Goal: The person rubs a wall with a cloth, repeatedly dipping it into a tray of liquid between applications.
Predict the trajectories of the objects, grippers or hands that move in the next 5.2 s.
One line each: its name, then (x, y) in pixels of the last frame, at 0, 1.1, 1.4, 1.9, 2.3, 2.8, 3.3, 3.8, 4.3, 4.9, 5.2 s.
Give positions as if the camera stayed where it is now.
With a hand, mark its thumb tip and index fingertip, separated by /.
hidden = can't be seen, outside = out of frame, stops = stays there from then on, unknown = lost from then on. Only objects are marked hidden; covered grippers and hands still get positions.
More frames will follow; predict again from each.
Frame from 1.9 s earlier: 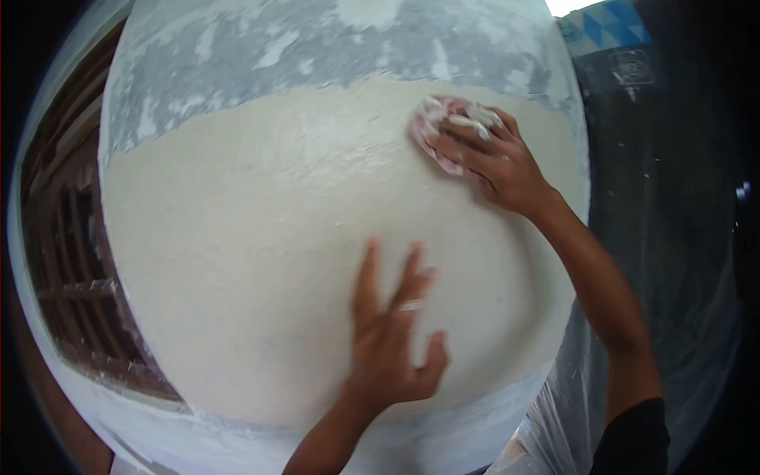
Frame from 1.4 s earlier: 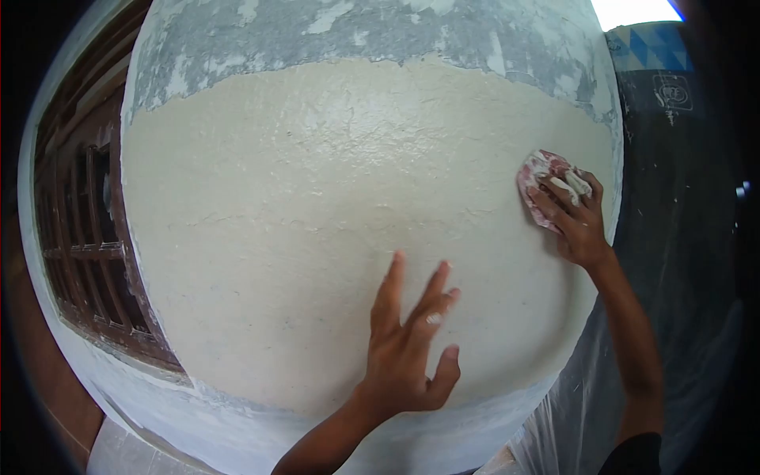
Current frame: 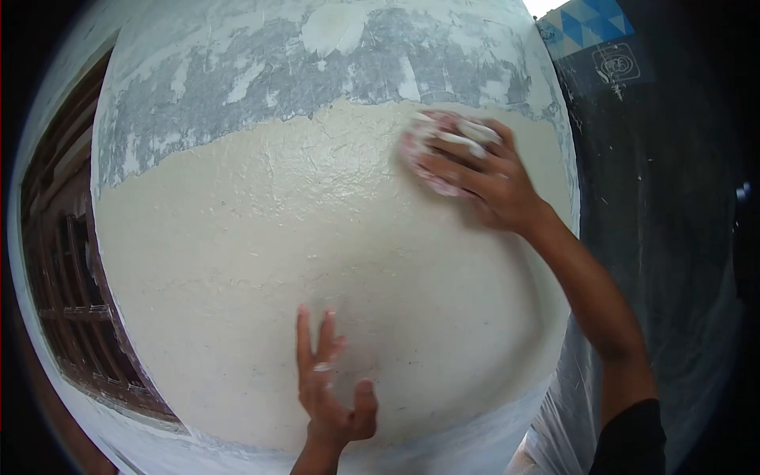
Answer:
pink paint-smeared cloth: (445, 151) (366, 121) (422, 119) (441, 143) (455, 163) (481, 179) (422, 187) (477, 232) (531, 296) outside outside
left hand: (369, 381)/(332, 338) (376, 394)/(362, 355) (355, 395)/(337, 357) (374, 400)/(361, 363) (385, 412)/(372, 375) (364, 412)/(339, 363) (399, 402)/(373, 359) (389, 417)/(363, 374) (384, 424)/(372, 398) (482, 474)/(494, 458) outside
right hand: (448, 182)/(419, 161) (385, 150)/(341, 136) (439, 143)/(396, 127) (449, 172)/(413, 153) (462, 189)/(431, 177) (484, 203)/(457, 187) (432, 221)/(400, 207) (477, 261)/(457, 253) (527, 319)/(518, 298) outside outside

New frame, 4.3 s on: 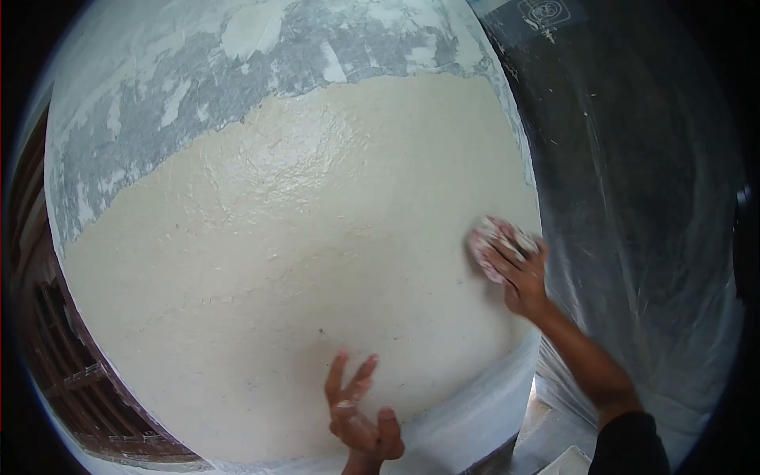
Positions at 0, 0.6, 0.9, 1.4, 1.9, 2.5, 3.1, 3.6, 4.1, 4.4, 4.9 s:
pink paint-smeared cloth: (499, 247) (546, 444) (569, 466) outside (534, 472) outside (536, 474) outside outside (558, 451) (583, 369)
left hand: (384, 405)/(364, 381) (501, 431)/(507, 413) (512, 455)/(520, 441) outside/(514, 469) (505, 468)/(511, 463) (498, 467)/(504, 464) (499, 468)/(506, 463) (504, 469)/(513, 461) (507, 456)/(516, 445) (509, 423)/(516, 408) (469, 380)/(479, 358)
right hand: (500, 270)/(486, 251) (550, 448)/(550, 436) (575, 472)/(571, 463) outside outside/(535, 467) outside outside/(537, 469) outside outside (563, 459)/(568, 452) (584, 382)/(594, 359)

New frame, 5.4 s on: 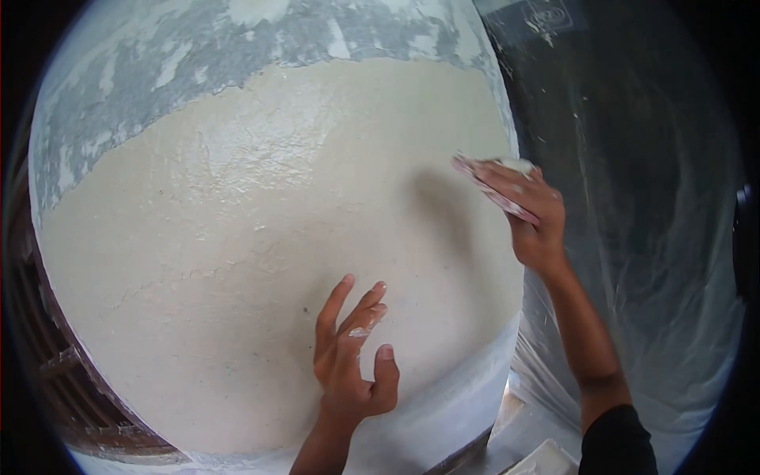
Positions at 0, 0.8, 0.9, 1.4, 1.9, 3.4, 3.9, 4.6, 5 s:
pink paint-smeared cloth: (493, 184) (356, 89) (346, 82) (320, 75) (367, 91) (340, 93) (374, 130) (336, 106) (363, 125)
left hand: (376, 342)/(375, 312) (294, 304)/(271, 267) (291, 303)/(273, 265) (288, 307)/(269, 279) (290, 326)/(270, 298) (296, 331)/(281, 298) (282, 347)/(269, 315) (280, 351)/(263, 317) (279, 352)/(268, 321)
right hand: (505, 196)/(481, 172) (362, 106)/(339, 100) (356, 102)/(334, 92) (338, 93)/(311, 79) (373, 114)/(348, 97) (353, 114)/(323, 94) (382, 148)/(355, 127) (348, 133)/(318, 106) (374, 150)/(345, 125)

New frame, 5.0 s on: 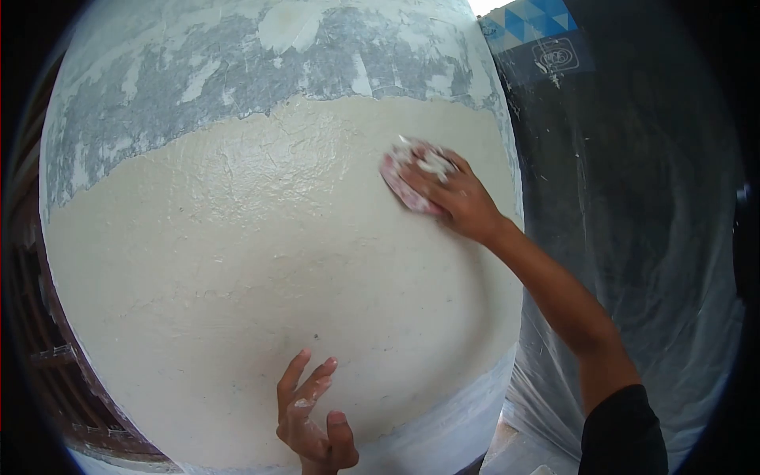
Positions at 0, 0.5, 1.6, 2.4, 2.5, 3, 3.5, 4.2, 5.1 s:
pink paint-smeared cloth: (417, 175) (425, 187) outside outside outside outside outside outside (523, 338)
left hand: (334, 413)/(320, 380) (341, 408)/(331, 376) outside/(507, 465) outside outside outside outside outside/(486, 467) (430, 352)/(437, 318)
right hand: (423, 200)/(401, 174) (436, 213)/(419, 174) outside outside outside outside outside outside (524, 354)/(533, 326)

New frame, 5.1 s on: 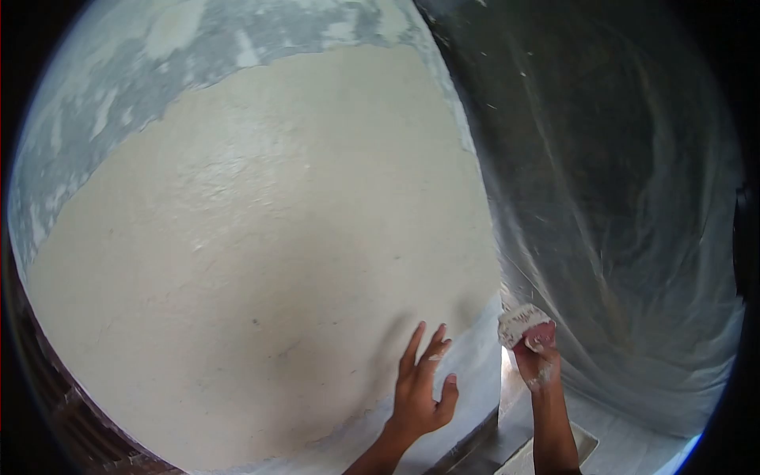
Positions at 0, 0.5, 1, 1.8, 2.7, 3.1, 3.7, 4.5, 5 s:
pink paint-smeared cloth: (526, 328) (426, 245) (434, 238) (416, 214) (403, 218) (419, 242) (418, 306) (418, 275) (399, 215)
left hand: (446, 375)/(447, 344) (409, 420)/(401, 403) (409, 424)/(400, 414) (413, 430)/(397, 414) (409, 438)/(399, 422) (402, 440)/(394, 425) (399, 443)/(393, 427) (409, 430)/(403, 414) (405, 410)/(392, 392)
right hand: (529, 345)/(534, 313) (443, 251)/(408, 258) (437, 250)/(415, 254) (420, 238)/(396, 218) (418, 242)/(393, 208) (425, 276)/(409, 240) (423, 321)/(402, 303) (426, 296)/(405, 271) (414, 252)/(388, 211)

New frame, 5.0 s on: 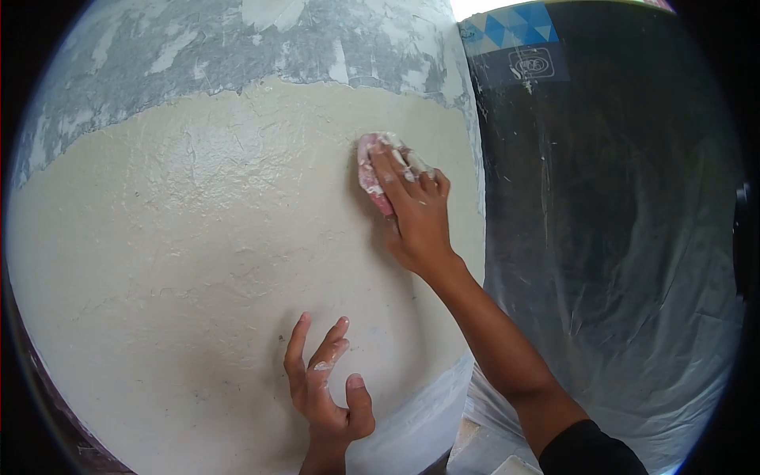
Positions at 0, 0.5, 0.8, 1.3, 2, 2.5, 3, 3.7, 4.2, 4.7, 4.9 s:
pink paint-smeared cloth: (385, 171) (372, 197) (387, 160) (368, 172) (411, 344) outside outside (467, 472) outside outside outside
left hand: (353, 372)/(342, 344) (355, 387)/(345, 360) (372, 382)/(360, 353) (375, 389)/(367, 364) (423, 405)/(419, 379) (491, 462)/(501, 441) outside/(476, 474) (447, 466)/(456, 458) (447, 465)/(456, 456) (454, 471)/(462, 460) (456, 474)/(465, 464)
right hand: (390, 216)/(377, 159) (383, 230)/(364, 183) (391, 206)/(375, 152) (375, 207)/(354, 155) (417, 372)/(402, 345) outside outside outside/(464, 470) outside outside outside

